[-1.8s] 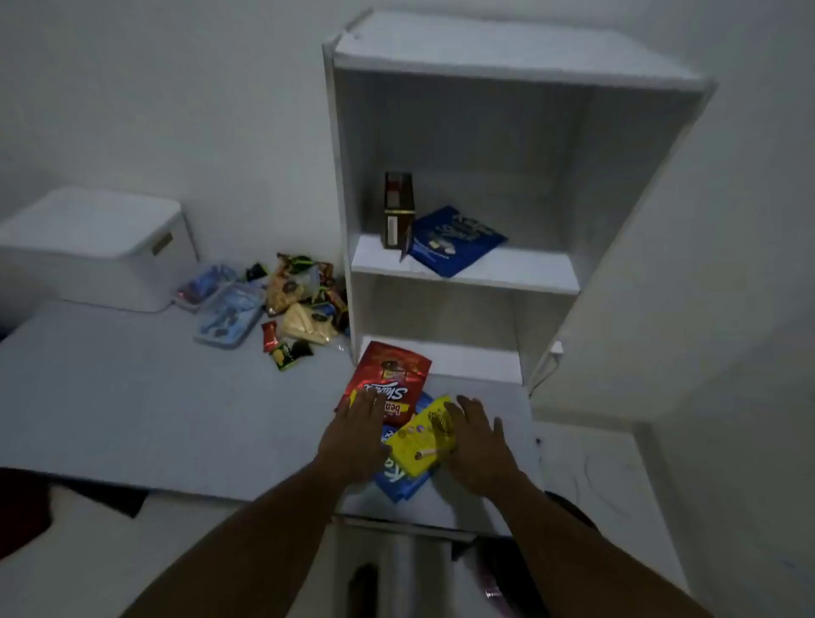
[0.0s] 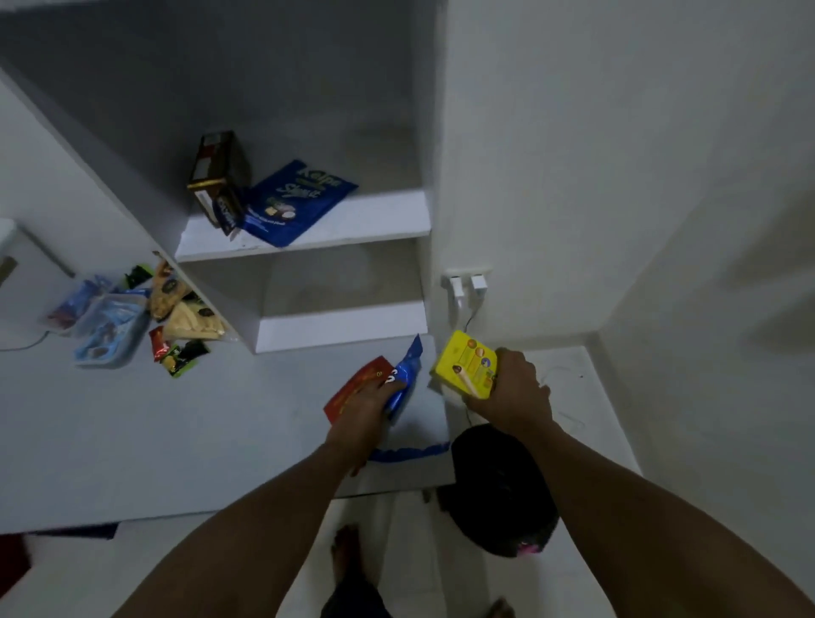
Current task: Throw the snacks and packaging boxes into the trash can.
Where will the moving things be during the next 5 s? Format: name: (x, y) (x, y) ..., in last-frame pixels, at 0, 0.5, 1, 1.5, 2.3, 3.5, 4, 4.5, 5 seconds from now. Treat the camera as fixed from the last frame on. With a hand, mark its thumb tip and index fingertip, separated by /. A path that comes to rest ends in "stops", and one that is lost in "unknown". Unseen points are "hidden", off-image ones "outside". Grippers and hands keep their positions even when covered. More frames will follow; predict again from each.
red and blue snack pouches: hidden (524, 420) (527, 476) (501, 466) hidden hidden hidden hidden hidden
yellow snack box: (466, 364) (525, 445) (568, 504) (523, 469) (503, 477) stops
brown snack box: (219, 181) (219, 181) hidden hidden hidden (222, 161) (221, 159) (272, 166) (427, 289)
blue snack pouch: (293, 201) (293, 201) (293, 201) (293, 201) (293, 201) (295, 203) (303, 207) (346, 214) (480, 326)

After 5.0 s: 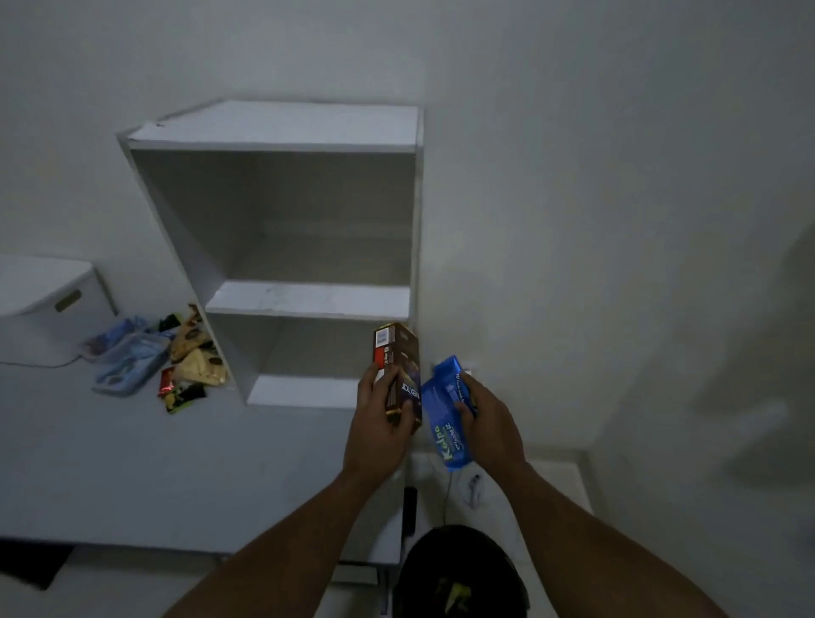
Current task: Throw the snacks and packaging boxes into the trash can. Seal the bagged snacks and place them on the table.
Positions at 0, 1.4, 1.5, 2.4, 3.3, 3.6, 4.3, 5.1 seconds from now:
brown snack box: (397, 367) (436, 592) (439, 596) (439, 596) hidden hidden hidden hidden
blue snack pouch: (447, 413) (476, 613) (471, 612) (471, 612) hidden hidden hidden hidden
clear bag of small golden snacks: hidden hidden hidden (193, 339) (193, 339) (193, 339) (199, 330) (161, 310)
left hand: (405, 401)/(398, 365) (460, 603)/(447, 573) (460, 604)/(447, 572) (333, 483)/(311, 452) outside (71, 382)/(60, 363) (190, 324)/(191, 327) (144, 274)/(147, 276)
right hand: (460, 400)/(460, 373) (488, 607)/(500, 584) (491, 607)/(502, 584) (380, 462)/(384, 430) (34, 433)/(52, 394) (117, 386)/(129, 360) (212, 335)/(223, 333) (162, 281)/(157, 288)

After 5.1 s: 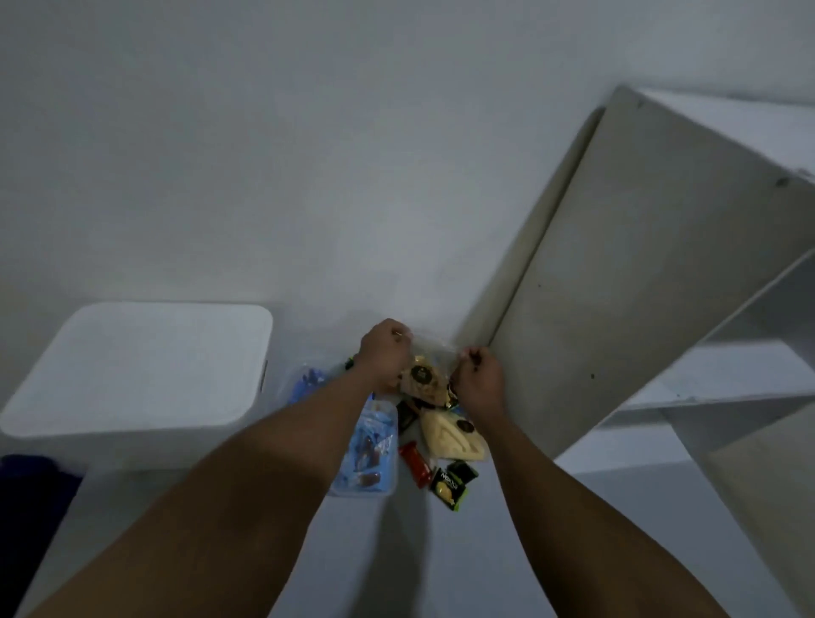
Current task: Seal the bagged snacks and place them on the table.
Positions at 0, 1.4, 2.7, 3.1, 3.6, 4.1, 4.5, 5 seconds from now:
clear bag of small golden snacks: (424, 378) (378, 158) (365, 133) (360, 125) (358, 82) (335, 124) (325, 132) (366, 167)
left hand: (407, 335)/(409, 336) outside/(372, 12) outside outside outside outside outside (304, 39)/(322, 50)
right hand: (462, 349)/(456, 360) outside/(396, 27) outside/(400, 8) (431, 2)/(430, 49) outside outside (390, 39)/(413, 94) (366, 161)/(384, 146)

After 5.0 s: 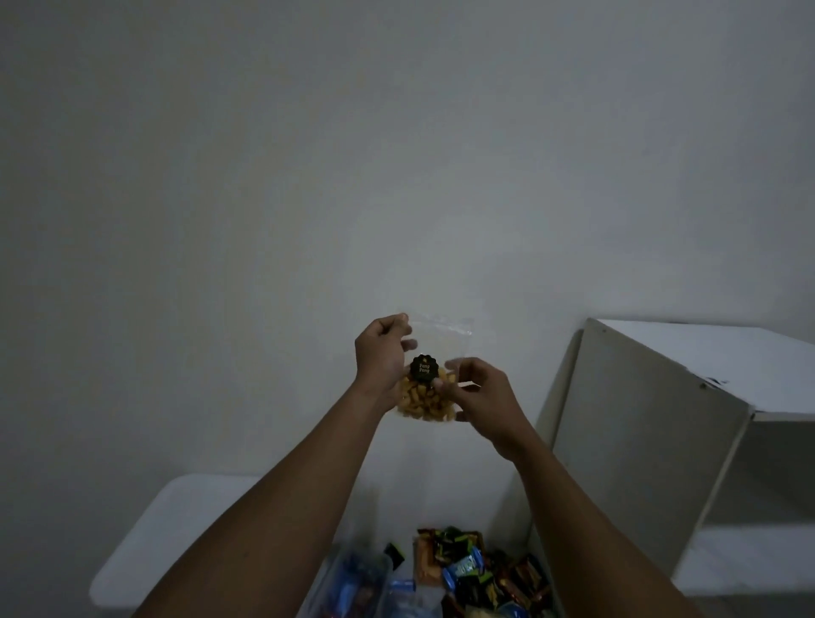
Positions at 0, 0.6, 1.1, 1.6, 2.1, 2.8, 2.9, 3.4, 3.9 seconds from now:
clear bag of small golden snacks: (429, 377) outside outside outside outside outside outside outside outside
left hand: (402, 317)/(410, 320) outside outside outside outside outside outside outside outside
right hand: (435, 377)/(443, 367) outside outside outside outside outside outside outside outside

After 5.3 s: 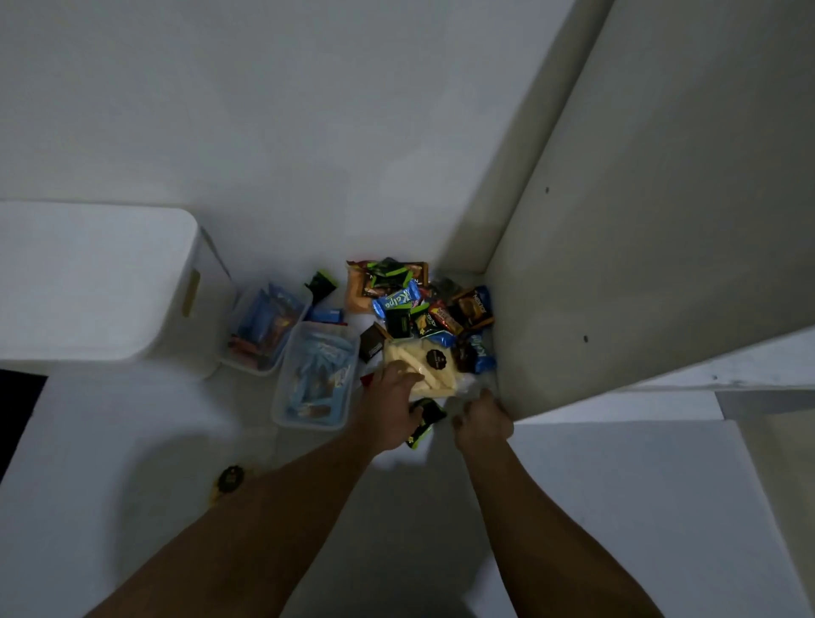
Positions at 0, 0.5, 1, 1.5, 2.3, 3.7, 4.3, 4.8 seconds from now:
clear bag of pale yellow snack sticks: (427, 367) (441, 374) (364, 327) outside hidden outside outside outside
left hand: (419, 405)/(419, 376) (416, 404)/(412, 381) (314, 256)/(321, 239) unknown
right hand: (472, 393)/(480, 395) (492, 356)/(485, 359) (427, 300)/(411, 307) unknown

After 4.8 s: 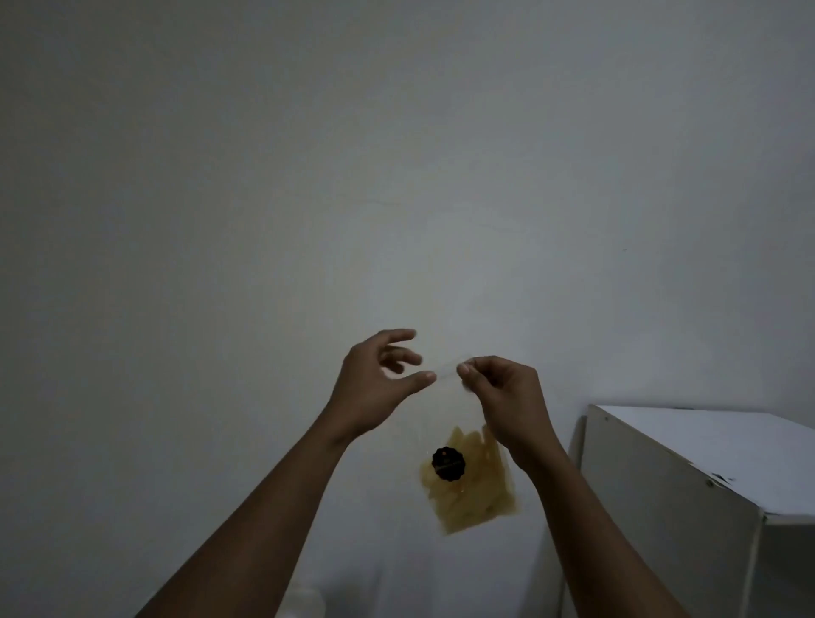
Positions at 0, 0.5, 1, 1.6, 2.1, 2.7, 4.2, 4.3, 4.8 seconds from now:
clear bag of pale yellow snack sticks: (463, 459) (451, 479) (446, 461) (456, 459) (450, 461) (424, 459) (404, 563) outside outside
left hand: (434, 374)/(414, 332) (445, 380)/(442, 337) (445, 381)/(442, 339) (429, 377)/(427, 332) (442, 382)/(435, 335) (428, 375)/(411, 335) (413, 477)/(419, 482) (405, 528)/(411, 536) outside
right hand: (463, 365)/(455, 369) (457, 373)/(447, 381) (458, 373)/(449, 383) (460, 372)/(453, 376) (449, 379)/(444, 383) (446, 378)/(445, 379) (438, 506)/(442, 523) (444, 574)/(458, 605) outside

